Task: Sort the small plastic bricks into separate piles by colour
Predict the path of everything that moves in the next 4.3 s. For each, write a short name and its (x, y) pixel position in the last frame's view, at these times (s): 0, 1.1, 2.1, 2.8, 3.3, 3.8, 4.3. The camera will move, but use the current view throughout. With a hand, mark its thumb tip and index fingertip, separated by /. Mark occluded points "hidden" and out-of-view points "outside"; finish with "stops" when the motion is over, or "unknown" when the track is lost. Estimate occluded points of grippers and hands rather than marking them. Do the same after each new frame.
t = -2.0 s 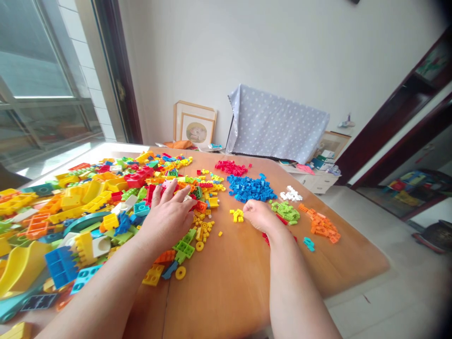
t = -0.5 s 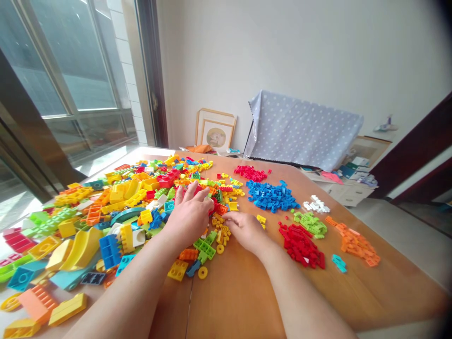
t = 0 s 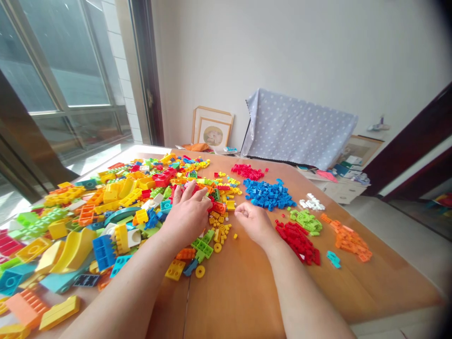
left hand: (206, 213)/(212, 211) (208, 211)/(213, 207) (203, 212)/(212, 210) (200, 202)/(207, 198) (187, 182)/(188, 176) (185, 178)/(185, 173) (186, 177)/(186, 174)
right hand: (236, 214)/(235, 217) (263, 215)/(264, 219) (233, 232)/(232, 233) (220, 234)/(223, 233) (226, 225)/(224, 227) (240, 207)/(236, 205) (236, 198)/(234, 200)

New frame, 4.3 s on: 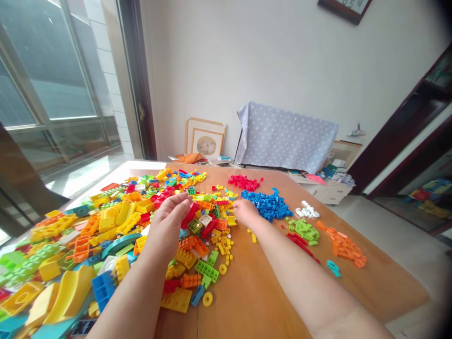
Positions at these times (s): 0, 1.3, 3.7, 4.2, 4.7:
right hand: (236, 212)/(235, 215) (251, 214)/(248, 214) unknown

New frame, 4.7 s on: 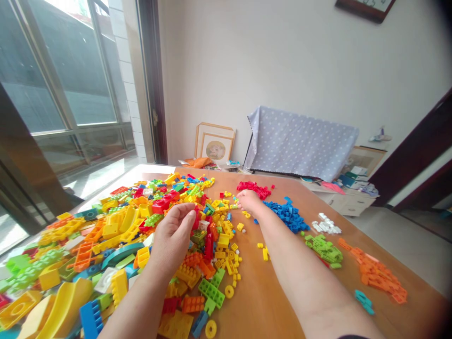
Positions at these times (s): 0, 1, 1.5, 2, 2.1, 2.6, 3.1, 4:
small white brick: hidden hidden (330, 219) (334, 226) (335, 227) hidden hidden hidden
right hand: (237, 201)/(236, 201) (242, 208)/(243, 208) (312, 225)/(309, 223) unknown

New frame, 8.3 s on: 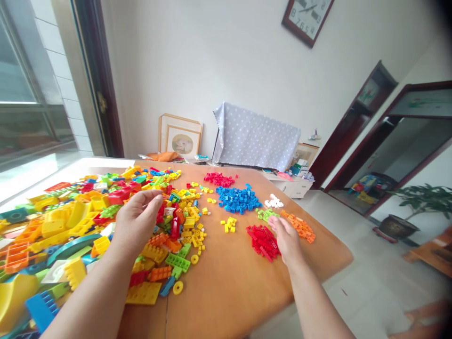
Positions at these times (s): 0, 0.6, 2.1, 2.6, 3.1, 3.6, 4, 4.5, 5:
left hand: (165, 198)/(163, 196) (142, 192)/(144, 191) (166, 197)/(168, 194) (195, 191)/(190, 191) (212, 213)/(214, 212) (198, 215)/(199, 216) (205, 215)/(201, 217) (212, 205)/(210, 208) (198, 193)/(199, 193)
right hand: (275, 219)/(270, 218) (216, 212)/(213, 209) (213, 221)/(206, 218) (207, 225)/(203, 228) (223, 208)/(222, 206) (232, 203)/(232, 204) (230, 203)/(230, 205) (226, 206)/(226, 204) (221, 206)/(224, 205)

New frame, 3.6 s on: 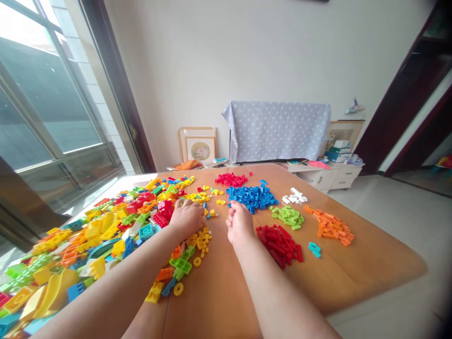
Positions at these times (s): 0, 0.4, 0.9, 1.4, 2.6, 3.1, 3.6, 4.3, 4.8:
tiny turquoise brick: hidden hidden hidden (221, 215) (229, 211) (227, 213) (227, 213) (223, 214) (222, 213)
left hand: (202, 218)/(204, 219) (210, 217)/(207, 219) (213, 207)/(213, 210) (197, 196)/(201, 196) (200, 214)/(204, 214) (187, 193)/(192, 191) (184, 204)/(183, 206) (182, 211)/(186, 208) (191, 190)/(193, 190)
right hand: (232, 203)/(233, 204) (229, 204)/(231, 205) (227, 207)/(228, 205) (221, 207)/(226, 206) (229, 204)/(227, 207) (226, 207)/(226, 207) (226, 208)/(226, 207) (224, 211)/(222, 209) (222, 208)/(220, 208)

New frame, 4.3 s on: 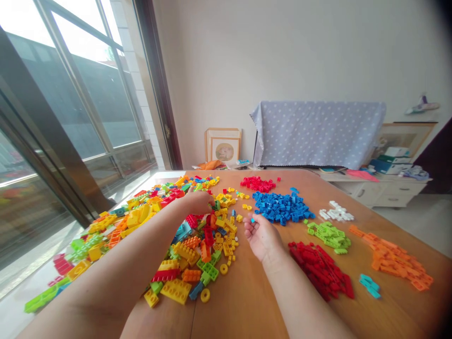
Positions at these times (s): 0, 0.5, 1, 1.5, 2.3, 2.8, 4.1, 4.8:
thin blue brick: hidden hidden (240, 213) (244, 215) (232, 204) (240, 212) (248, 208) (312, 180)
left hand: (210, 211)/(213, 208) (221, 191)/(222, 191) (241, 208)/(241, 207) (241, 211)/(242, 207) (233, 212)/(234, 199) (241, 222)/(245, 207) (212, 220)/(216, 213) (216, 226)/(218, 216)
right hand: (253, 217)/(251, 215) (252, 214)/(250, 214) (250, 210)/(245, 208) (253, 209)/(245, 207) (249, 208)/(242, 208) (243, 212)/(241, 212) (245, 213)/(250, 210) (305, 184)/(312, 183)

